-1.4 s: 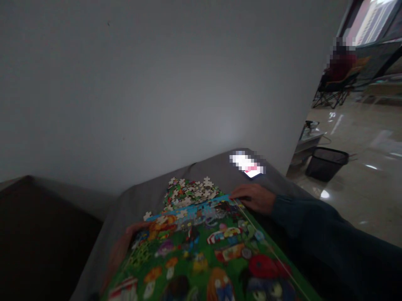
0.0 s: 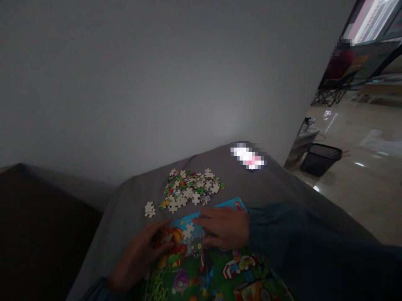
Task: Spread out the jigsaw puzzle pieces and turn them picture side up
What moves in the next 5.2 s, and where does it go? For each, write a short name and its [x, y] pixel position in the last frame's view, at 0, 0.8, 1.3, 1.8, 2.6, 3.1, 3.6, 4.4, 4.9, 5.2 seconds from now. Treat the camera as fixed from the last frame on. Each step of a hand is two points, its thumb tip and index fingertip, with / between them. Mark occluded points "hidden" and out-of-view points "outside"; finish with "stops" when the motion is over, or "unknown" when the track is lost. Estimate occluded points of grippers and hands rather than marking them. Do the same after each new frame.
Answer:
pile of jigsaw puzzle pieces: [190, 189] [190, 190] [188, 190] [185, 191] [188, 187] [187, 189] [186, 187] [182, 190] [184, 188] [185, 186]
left hand: [173, 241]/[172, 224] [172, 196]/[179, 190] [165, 177]/[167, 168] [164, 186]/[166, 178] [187, 194]/[186, 179] [189, 195]/[190, 183] [192, 196]/[192, 181] [177, 188]/[176, 177] unknown
right hand: [203, 249]/[194, 226] [210, 189]/[203, 177] [209, 223]/[205, 215] [212, 186]/[207, 180] [207, 208]/[203, 193] [207, 208]/[201, 189] [204, 201]/[201, 184] [181, 186]/[183, 172] [187, 182]/[189, 167] [193, 183]/[195, 169]

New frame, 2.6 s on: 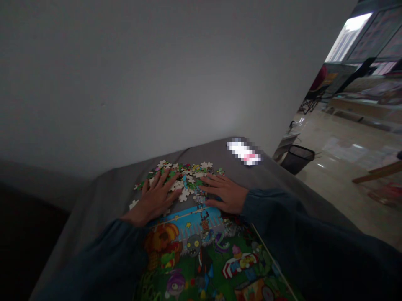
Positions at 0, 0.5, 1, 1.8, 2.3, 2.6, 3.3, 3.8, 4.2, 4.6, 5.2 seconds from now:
pile of jigsaw puzzle pieces: [182, 181] [181, 184] [180, 182] [174, 185] [176, 183] [177, 181] [174, 184] [179, 180] [181, 178] [180, 175] [176, 178]
left hand: [181, 189]/[179, 173] [182, 190]/[183, 177] [186, 192]/[185, 176] [168, 183]/[167, 171] unknown
right hand: [205, 205]/[198, 188] [204, 205]/[197, 184] [201, 197]/[196, 179] [174, 181]/[175, 166] [180, 177]/[182, 160] [188, 178]/[189, 162] [181, 180]/[182, 165] [200, 173]/[201, 159] [200, 171]/[200, 157] [194, 173]/[193, 157] [188, 175]/[189, 161]

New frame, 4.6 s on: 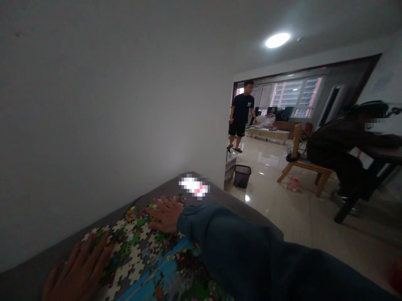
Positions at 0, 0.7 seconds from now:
right hand: [146, 230]/[145, 211] [140, 236]/[140, 217]

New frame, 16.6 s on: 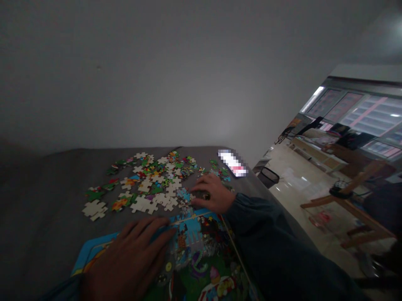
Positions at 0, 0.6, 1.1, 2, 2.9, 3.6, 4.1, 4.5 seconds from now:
left hand: [161, 248]/[177, 234] [161, 246]/[177, 235] [161, 247]/[177, 234] [162, 248]/[177, 233] [163, 205]/[173, 199] [182, 196]/[178, 194] [180, 193]/[180, 190] [162, 186]/[172, 184]
right hand: [192, 202]/[191, 192] [207, 181]/[204, 177] [190, 208]/[183, 202] [192, 218]/[185, 212] [209, 213]/[203, 213] stops

